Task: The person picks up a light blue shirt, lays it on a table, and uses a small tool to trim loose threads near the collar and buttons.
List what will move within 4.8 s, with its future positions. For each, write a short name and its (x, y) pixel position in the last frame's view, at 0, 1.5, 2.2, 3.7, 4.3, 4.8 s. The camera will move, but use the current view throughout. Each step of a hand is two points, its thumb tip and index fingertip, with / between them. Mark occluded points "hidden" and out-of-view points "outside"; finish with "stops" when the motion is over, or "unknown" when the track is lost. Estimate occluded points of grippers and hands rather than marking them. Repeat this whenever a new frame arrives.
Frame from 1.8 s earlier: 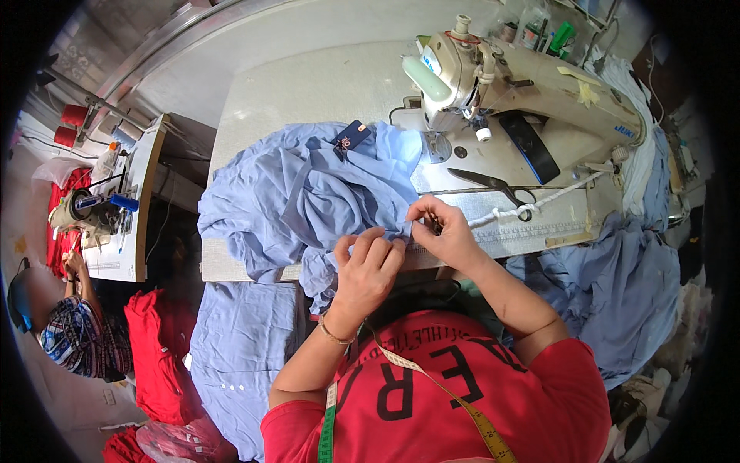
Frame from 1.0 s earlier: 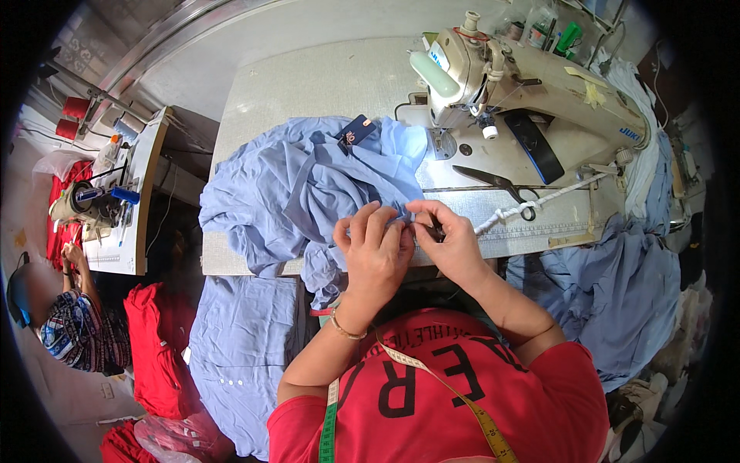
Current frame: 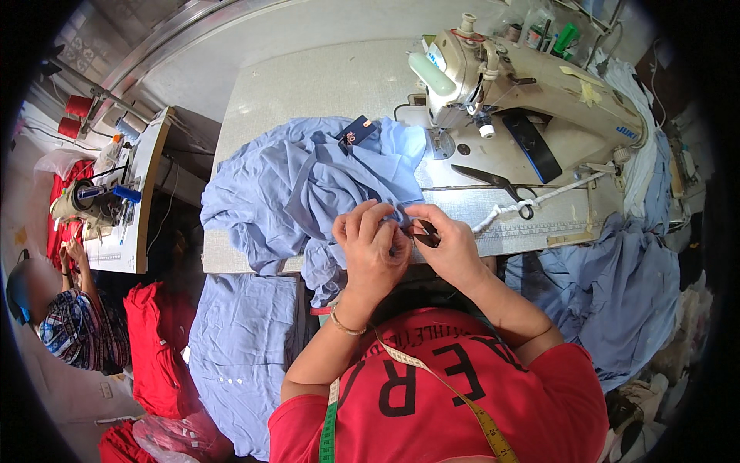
small black thread snips: (425, 234) (419, 228) (420, 227) (442, 214) (441, 212) (417, 205)
left hand: (395, 235)/(395, 225) (413, 247)/(410, 236) (412, 246)/(409, 237) (372, 251)/(371, 245) (385, 239)/(381, 229) (355, 214)/(358, 201)
right hand: (412, 231)/(412, 210) (426, 239)/(429, 226) (424, 236)/(427, 222) (411, 227)/(414, 205) (414, 218)/(411, 199) (396, 215)/(392, 214)

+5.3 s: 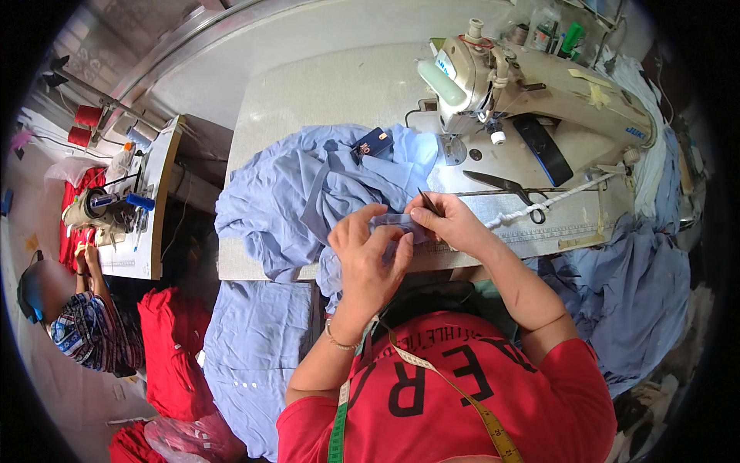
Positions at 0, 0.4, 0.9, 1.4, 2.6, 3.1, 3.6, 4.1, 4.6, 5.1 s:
small black thread snips: (430, 205) (434, 220) (432, 226) (436, 225) (425, 223) (439, 218) (431, 228) (436, 260) (437, 260) hidden
left hand: (405, 238)/(393, 233) (402, 233)/(396, 229) (400, 236)/(397, 233) (398, 237)/(398, 235) (392, 246)/(391, 244) (380, 225)/(376, 205) (389, 234)/(379, 227) (406, 291)/(412, 272) (394, 269)/(397, 259) (403, 260)/(400, 253)
right hand: (410, 213)/(406, 216) (409, 220)/(406, 223) (409, 226)/(407, 223) (412, 227)/(408, 224) (403, 234)/(401, 229) (417, 228)/(412, 223) (412, 237)/(414, 225) (423, 247)/(418, 242) (420, 247)/(420, 244) (424, 256)/(419, 253)

